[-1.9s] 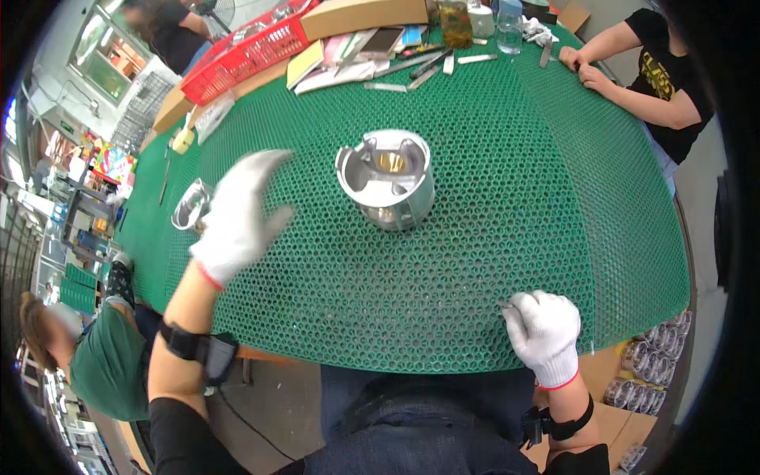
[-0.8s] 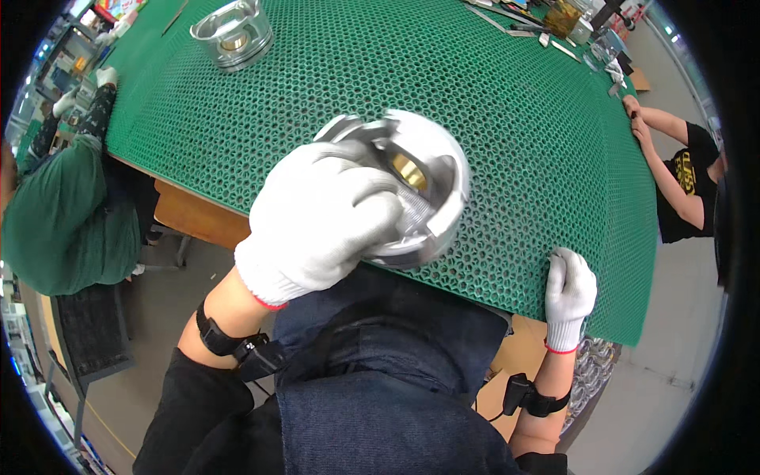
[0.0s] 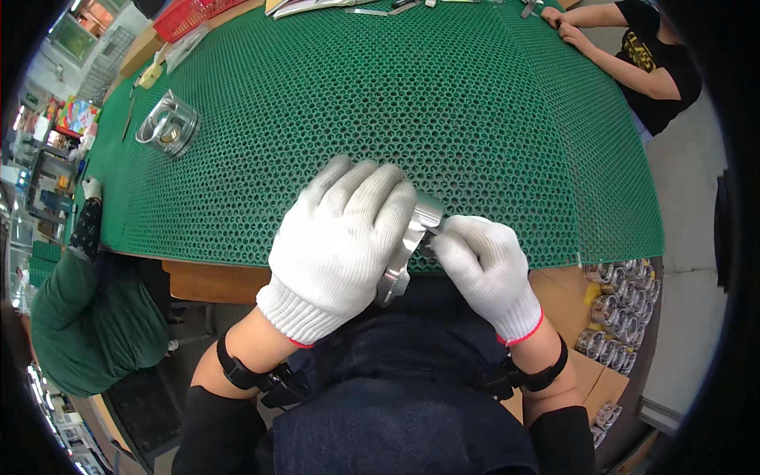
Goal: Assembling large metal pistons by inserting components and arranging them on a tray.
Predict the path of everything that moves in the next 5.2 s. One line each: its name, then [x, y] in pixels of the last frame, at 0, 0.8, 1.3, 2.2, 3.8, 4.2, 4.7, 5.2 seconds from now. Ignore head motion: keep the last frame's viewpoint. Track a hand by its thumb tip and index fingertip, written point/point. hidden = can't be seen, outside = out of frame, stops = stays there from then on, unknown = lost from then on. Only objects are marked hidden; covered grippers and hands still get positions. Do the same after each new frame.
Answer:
large silver metal piston: [401, 243] [381, 205] [327, 194] [417, 222] [305, 167] [131, 182] stops
thin metal deburring tool: [433, 232] [441, 285] [442, 264] [444, 217] [512, 130] stops
left hand: [389, 230]/[405, 185] [391, 158]/[421, 131] [325, 257]/[250, 178] [407, 209]/[421, 163] [317, 227]/[324, 188] [143, 170]/[137, 173] [414, 269]/[468, 212] [569, 251]/[589, 201]
right hand: [434, 243]/[437, 243] [458, 290]/[476, 282] [440, 312]/[431, 317] [446, 228]/[446, 233] [478, 224]/[461, 197] [479, 237]/[465, 211] [529, 312]/[531, 298] [576, 269]/[580, 263]

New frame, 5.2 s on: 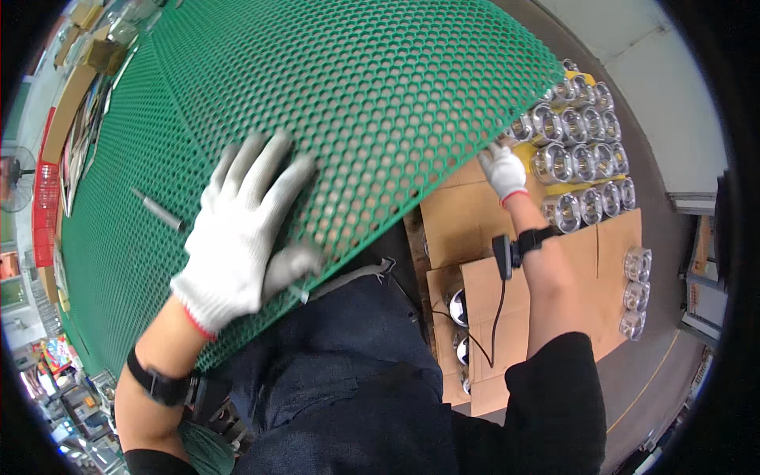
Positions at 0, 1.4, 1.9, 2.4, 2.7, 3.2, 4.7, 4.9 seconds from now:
thin metal deburring tool: [158, 210] [158, 210] [158, 210] [158, 210] hidden hidden [217, 384] [208, 378]
large silver metal piston: hidden hidden [137, 392] [171, 363] [135, 390] [113, 365] [163, 343] [125, 359]
large silver metal piston: hidden hidden [98, 382] [99, 248] stops
left hand: [324, 258]/[306, 159] [485, 400]/[529, 357] [128, 393]/[109, 365] [194, 388]/[175, 383] [117, 400]/[124, 371] [133, 378]/[109, 375] [127, 316]/[127, 288] [110, 361]/[90, 340]
right hand: [479, 154]/[482, 143] [506, 264]/[499, 265] [58, 333]/[89, 321] [97, 202]/[87, 193] [196, 136]/[170, 130] [203, 325]/[193, 295] [229, 378]/[228, 368] [195, 376]/[197, 360]

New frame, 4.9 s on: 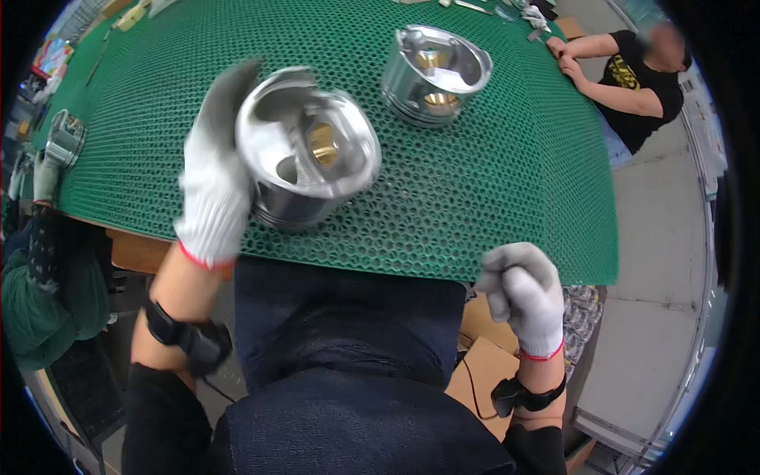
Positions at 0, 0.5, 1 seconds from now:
thin metal deburring tool: [419, 278] [440, 250] [461, 219]
large silver metal piston: [306, 148] [334, 176] [436, 236]
left hand: [287, 119]/[268, 62] [295, 180]/[276, 104] [415, 221]/[454, 179]
right hand: [503, 275]/[486, 262] [466, 306]/[437, 319] [460, 233]/[450, 233]

